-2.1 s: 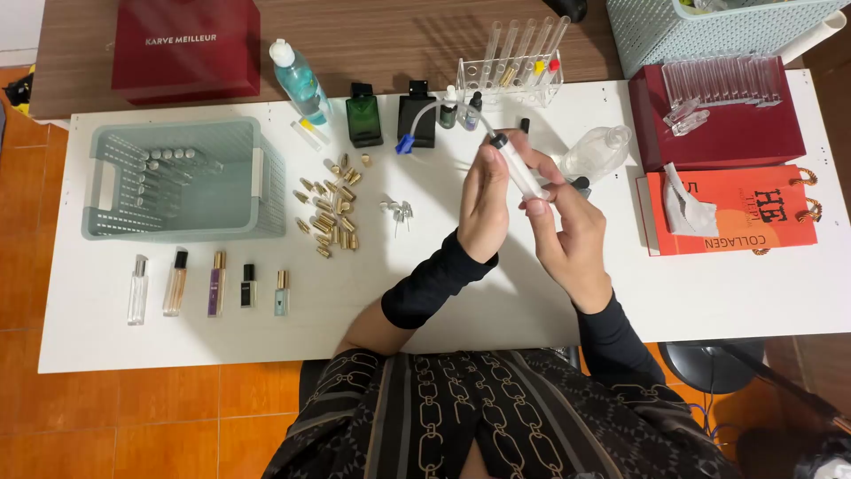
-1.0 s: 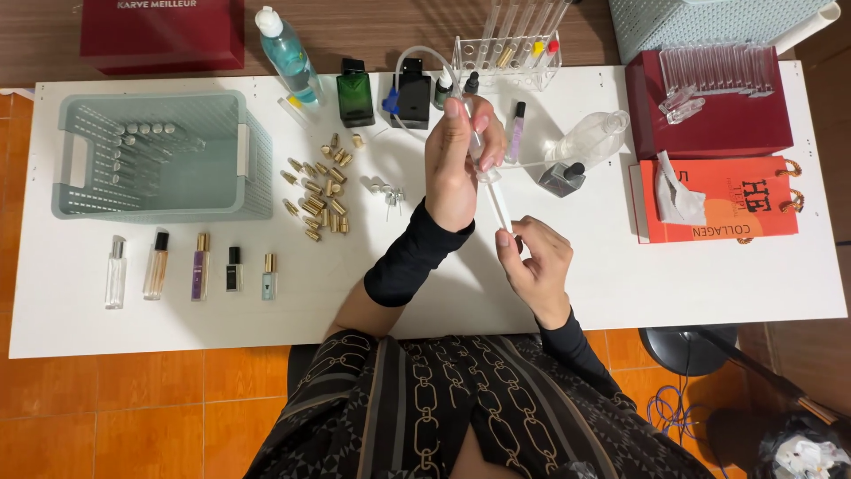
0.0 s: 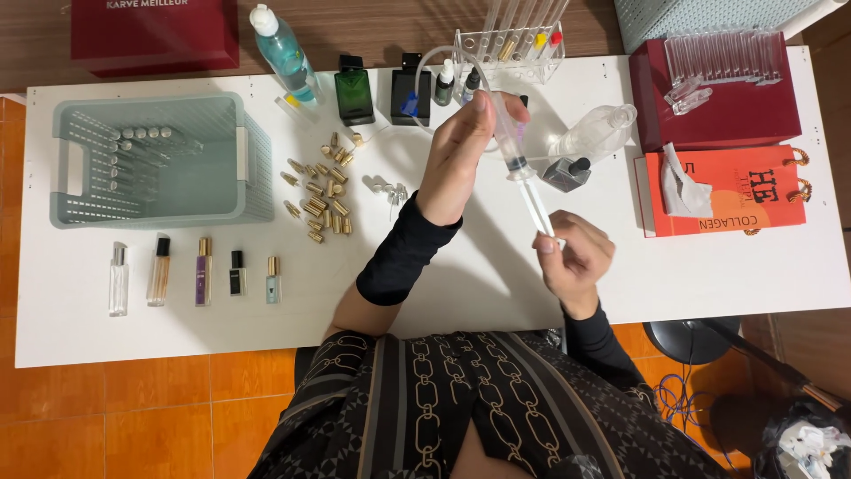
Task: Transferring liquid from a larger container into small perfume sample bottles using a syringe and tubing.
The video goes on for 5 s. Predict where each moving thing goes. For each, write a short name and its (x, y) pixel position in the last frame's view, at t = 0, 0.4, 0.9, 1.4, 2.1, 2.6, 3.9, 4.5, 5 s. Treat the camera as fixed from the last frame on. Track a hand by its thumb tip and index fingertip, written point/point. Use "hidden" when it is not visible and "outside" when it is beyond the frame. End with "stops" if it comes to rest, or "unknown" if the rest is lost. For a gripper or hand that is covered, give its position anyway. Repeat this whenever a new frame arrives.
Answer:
clear plastic syringe: (519, 169) (548, 162) (714, 107) (679, 103) (664, 148) (664, 173) (512, 168) (528, 167) (538, 151)
clear tubing with blue clamp: (411, 104) (453, 83) (506, 190) (501, 228) (479, 238) (490, 261) (460, 147) (470, 145) (495, 157)
left hand: (480, 100)/(519, 128) (481, 114)/(504, 127) (555, 191)/(580, 160) (538, 148)/(537, 135) (534, 174)/(536, 180) (539, 188)/(540, 193) (282, 92)/(306, 71) (448, 130)/(453, 125) (483, 143)/(492, 144)
right hand: (542, 231)/(542, 238) (571, 244)/(621, 213) (740, 109)/(699, 100) (685, 101)/(656, 100) (701, 116)/(645, 172) (714, 143)/(655, 207) (471, 175)/(469, 145) (481, 174)/(480, 146) (493, 170)/(508, 162)

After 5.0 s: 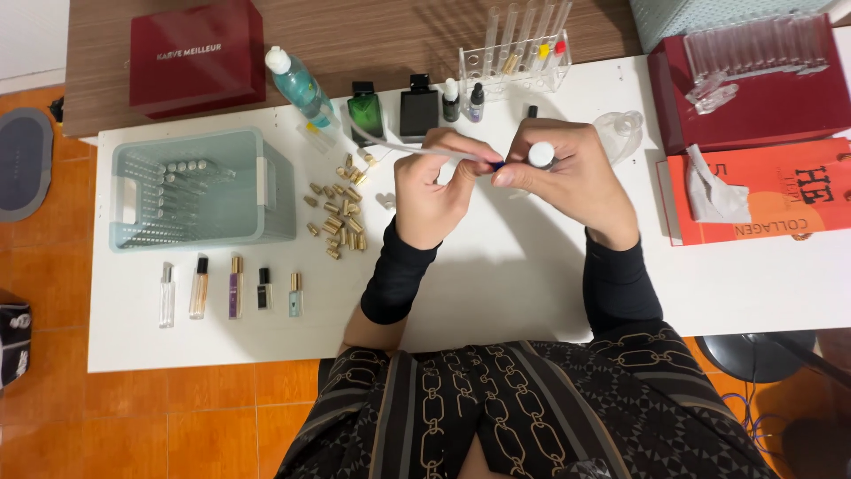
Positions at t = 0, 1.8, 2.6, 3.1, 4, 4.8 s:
clear plastic syringe: (539, 157) hidden hidden (752, 51) (726, 35) (684, 60)
clear tubing with blue clamp: (495, 166) (456, 192) (458, 194) (453, 193) (450, 191) (456, 193)
left hand: (481, 153)/(489, 154) (450, 176)/(464, 182) (452, 178)/(467, 177) (448, 175)/(459, 159) (449, 171)/(457, 156) (454, 174)/(463, 161)

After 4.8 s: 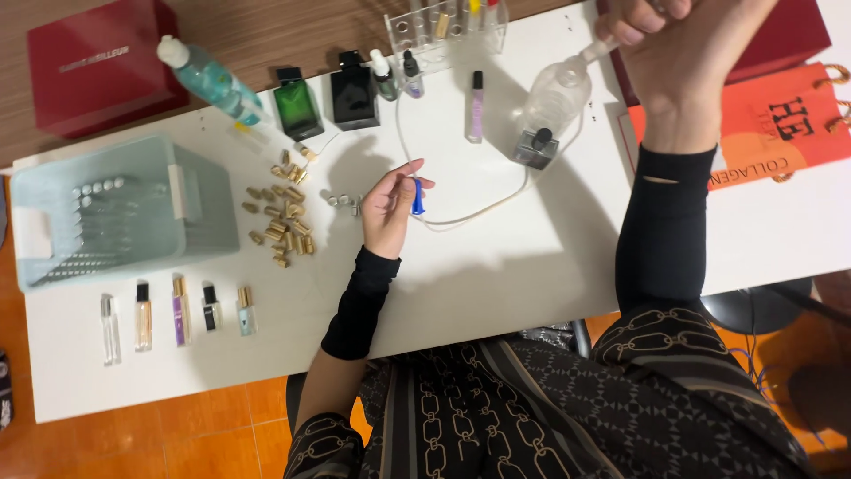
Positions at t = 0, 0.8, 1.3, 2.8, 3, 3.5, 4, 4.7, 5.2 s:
clear plastic syringe: (628, 29) (666, 8) (664, 5) hidden outside (725, 17) (720, 34) (525, 183) (592, 110)
clear tubing with blue clamp: (418, 197) (415, 200) (407, 193) (447, 177) (447, 179) (439, 206) (432, 208) (387, 239) (387, 239)
small clear glass sample bottle: hidden hidden hidden (696, 24) (696, 24) (704, 28) (716, 25) (433, 214) (373, 216)
left hand: (411, 179)/(420, 163) (412, 181)/(423, 166) (395, 180)/(410, 174) (449, 174)/(448, 155) (444, 174)/(451, 151) (438, 183)/(451, 164) (429, 183)/(443, 165) (458, 212)/(434, 135) (426, 195)/(400, 129)
right hand: outside/(687, 42) outside/(740, 23) outside/(730, 8) outside (703, 7)/outside (701, 39)/(718, 32) (706, 41)/(725, 28) (476, 172)/(479, 125) (513, 141)/(531, 62)

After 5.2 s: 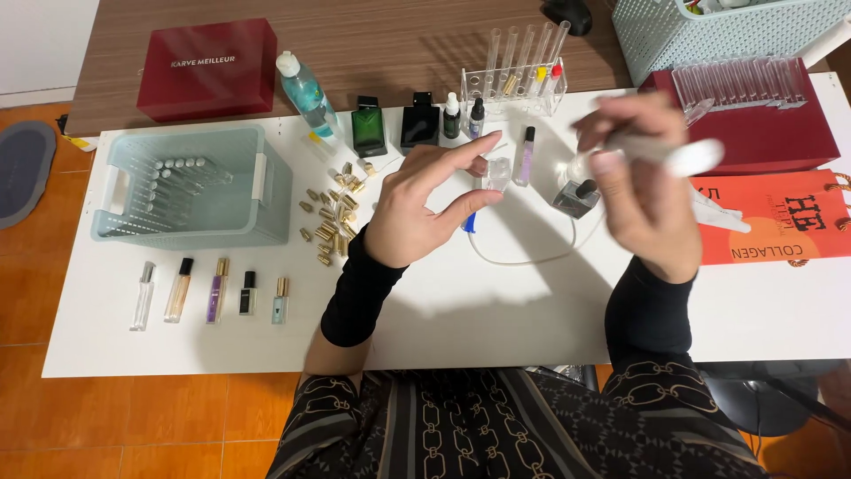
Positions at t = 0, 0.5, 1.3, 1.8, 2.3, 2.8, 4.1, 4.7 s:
clear plastic syringe: (648, 150) (677, 92) (612, 108) (606, 104) (604, 105) (601, 112) (577, 130) (575, 129)
small clear glass sample bottle: (496, 174) (519, 168) (525, 178) stops
left hand: (496, 199)/(495, 137) (515, 195)/(518, 143) (521, 204)/(526, 156) (521, 202)/(524, 160) stops
right hand: (578, 167)/(603, 108) (665, 87)/(816, 40) (590, 108)/(717, 30) (591, 111)/(716, 35) (591, 118)/(707, 45) (593, 125)/(691, 57) (588, 112)/(623, 92) (583, 119)/(615, 90)

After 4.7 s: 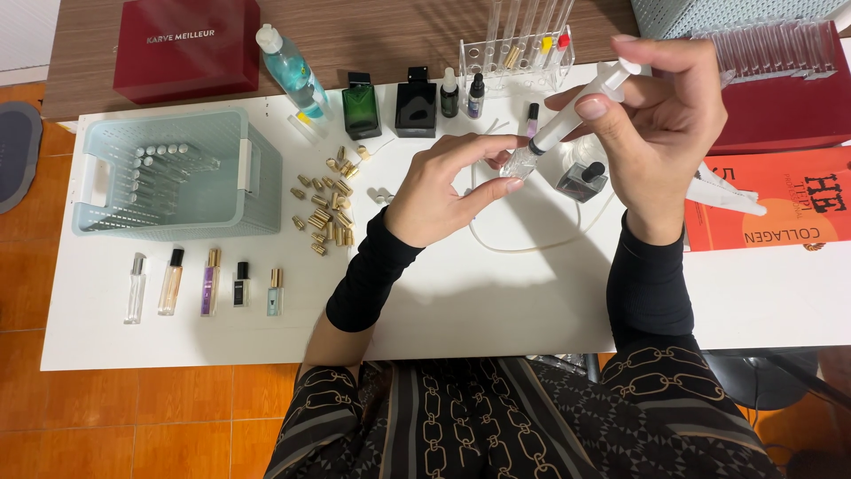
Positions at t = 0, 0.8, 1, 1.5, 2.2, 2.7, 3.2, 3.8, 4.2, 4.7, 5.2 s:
clear plastic syringe: (580, 109) (571, 107) (567, 108) (582, 105) (607, 95) (641, 85) (651, 81) (657, 78) (658, 79) (626, 92) (549, 130)
clear tubing with blue clamp: (473, 224) (473, 224) (473, 224) (473, 224) (473, 224) (473, 224) (473, 224) (462, 209) (477, 201) hidden hidden
small clear glass sample bottle: (519, 164) (517, 163) (518, 162) (520, 161) (517, 160) (508, 192) (496, 193) stops
left hand: (517, 185)/(521, 141) (516, 183)/(514, 141) (516, 183)/(513, 142) (516, 184)/(514, 144) (514, 183)/(513, 143) (512, 202)/(512, 181) (482, 200)/(489, 176) (469, 178)/(472, 144) (482, 148)/(484, 135) (464, 129)/(477, 107) (441, 124)/(441, 113)
right hand: (590, 97)/(627, 63) (567, 103)/(612, 58) (567, 108)/(611, 61) (579, 98)/(629, 52) (609, 89)/(666, 51) (649, 88)/(706, 45) (667, 94)/(724, 38) (668, 74)/(731, 34) (668, 75)/(730, 41) (640, 90)/(667, 62) (549, 136)/(569, 104)

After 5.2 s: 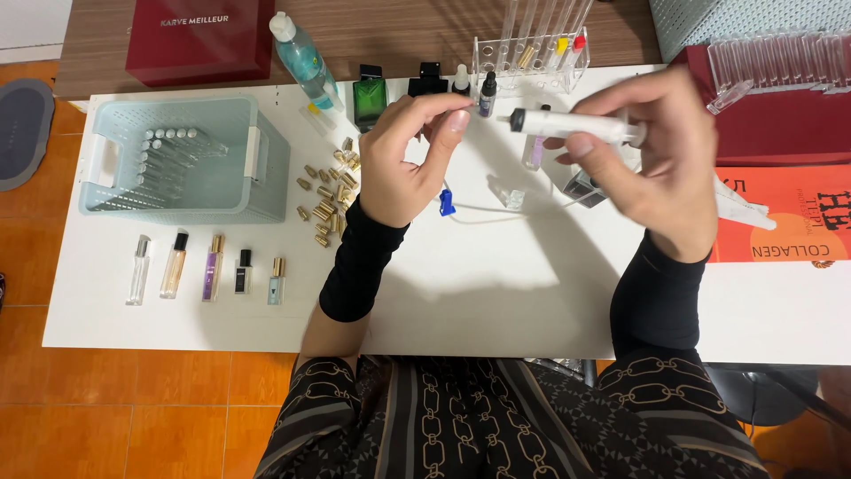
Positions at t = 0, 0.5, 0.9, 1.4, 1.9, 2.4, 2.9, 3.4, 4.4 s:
clear plastic syringe: (574, 126) (556, 136) (553, 139) (549, 141) (544, 150) (538, 150) (558, 150) (662, 123) (736, 97)
clear tubing with blue clamp: hidden hidden hidden hidden (439, 188) (433, 186) (420, 190) hidden (462, 137)
left hand: (462, 114)/(463, 103) (467, 125)/(469, 111) (470, 127)/(472, 115) (471, 131)/(470, 117) (464, 131)/(468, 127) (445, 133)/(466, 127) (487, 147)/(490, 130) (466, 132)/(494, 129) (485, 148)/(511, 137)
right hand: (575, 133)/(598, 100) (530, 153)/(546, 120) (526, 152)/(537, 119) (526, 149)/(535, 118) (520, 157)/(530, 131) (517, 158)/(524, 138) (537, 154)/(546, 133) (646, 118)/(647, 107) (746, 98)/(729, 93)

